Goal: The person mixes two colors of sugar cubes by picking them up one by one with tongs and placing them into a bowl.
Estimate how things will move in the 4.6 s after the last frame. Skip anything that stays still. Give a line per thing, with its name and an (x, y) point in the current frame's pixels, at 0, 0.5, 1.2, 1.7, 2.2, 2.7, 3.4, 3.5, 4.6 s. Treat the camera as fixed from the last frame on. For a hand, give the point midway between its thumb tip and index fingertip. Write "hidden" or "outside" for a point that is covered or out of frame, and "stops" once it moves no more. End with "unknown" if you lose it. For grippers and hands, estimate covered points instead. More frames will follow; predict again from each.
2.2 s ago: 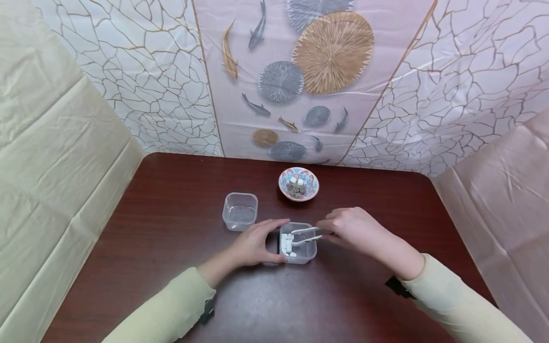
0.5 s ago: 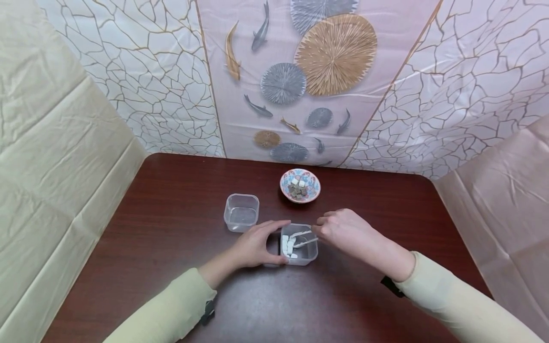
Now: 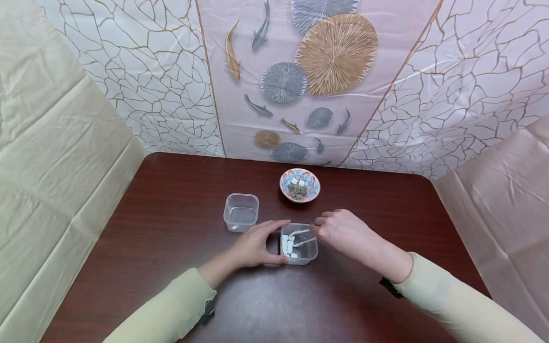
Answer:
white tongs: (311, 234) (310, 235) (310, 235) (310, 233) (312, 233) (313, 234) (324, 229) (327, 226) (327, 180)
white sugar cube: (292, 238) (292, 238) (293, 238) (293, 237) (294, 238) (296, 240) (299, 235) (300, 232) (302, 184)
right hand: (327, 230) (327, 229) (324, 228) (324, 228) (324, 228) (329, 229) (335, 228) (339, 225) (341, 179)

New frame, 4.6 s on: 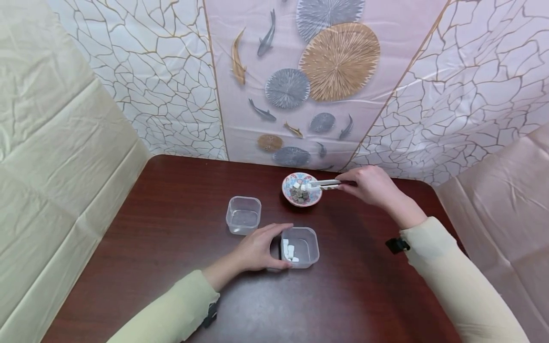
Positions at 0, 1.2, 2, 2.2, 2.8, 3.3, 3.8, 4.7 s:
white tongs: (329, 184) (332, 224) (317, 237) (312, 238) stops
right hand: (343, 184) (345, 223) (324, 237) (320, 238) (322, 236) stops

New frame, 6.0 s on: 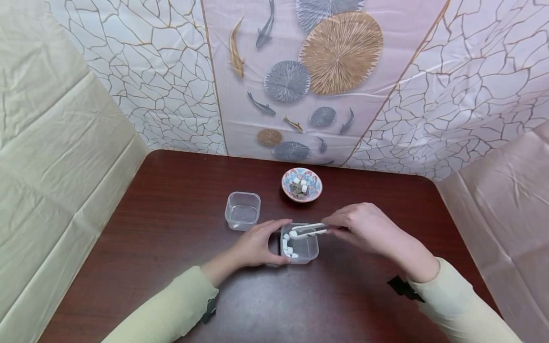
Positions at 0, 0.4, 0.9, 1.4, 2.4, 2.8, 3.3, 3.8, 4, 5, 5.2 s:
white tongs: (320, 229) (329, 219) (330, 191) (321, 179) (331, 205) (329, 227) (320, 235) (315, 237) stops
white sugar cube: (293, 233) (298, 223) (301, 193) (297, 182) (292, 191) stops
right hand: (330, 228) (341, 218) (342, 189) (333, 179) (342, 204) (341, 226) (330, 233) (323, 236) stops

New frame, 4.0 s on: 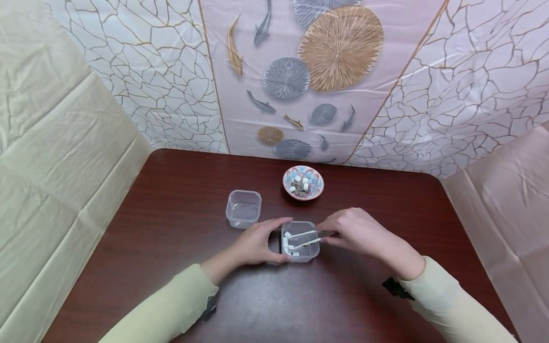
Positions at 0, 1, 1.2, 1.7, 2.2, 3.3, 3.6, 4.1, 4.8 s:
white tongs: (316, 235) (316, 236) (315, 236) (314, 236) (313, 238) (339, 207) (339, 193) (335, 179) (326, 183)
white sugar cube: (291, 247) (291, 247) (291, 247) (291, 247) (291, 245) (305, 210) (306, 194) (307, 180) (300, 185)
right hand: (324, 235) (326, 235) (326, 236) (325, 238) (323, 237) (353, 208) (352, 193) (348, 178) (338, 183)

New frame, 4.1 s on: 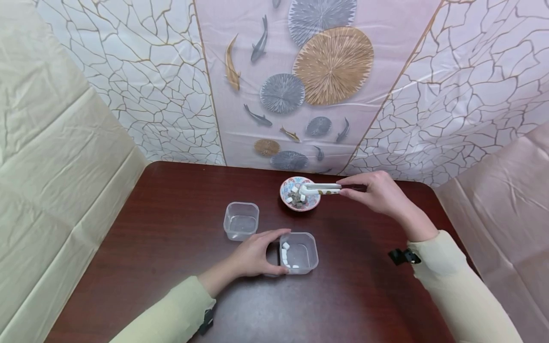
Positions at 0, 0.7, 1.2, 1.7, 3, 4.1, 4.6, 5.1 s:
white tongs: (331, 189) (322, 193) (323, 193) (332, 208) (312, 239) stops
white sugar cube: (304, 190) (297, 195) (292, 203) stops
right hand: (344, 188) (334, 192) (334, 191) (343, 206) (321, 237) stops

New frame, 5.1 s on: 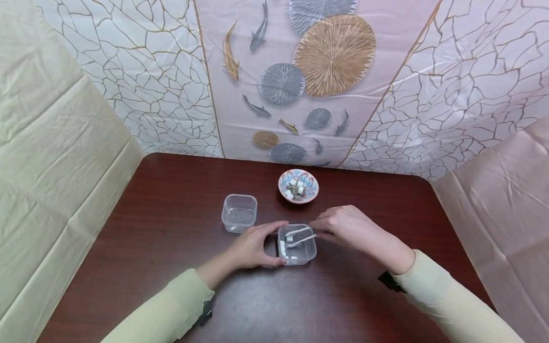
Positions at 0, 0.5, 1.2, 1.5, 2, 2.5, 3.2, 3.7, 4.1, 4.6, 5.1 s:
white tongs: (310, 232) (312, 235) (310, 237) (312, 236) (320, 225) (320, 197) (313, 184) (314, 185) (319, 191) (320, 200) (320, 212)
white sugar cube: (290, 238) (289, 242) (291, 243) (290, 243) (292, 230) (293, 200) (293, 188) (292, 193) stops
right hand: (319, 231) (321, 234) (317, 236) (321, 236) (331, 222) (332, 196) (324, 183) (325, 184) (330, 189) (332, 199) (331, 212)

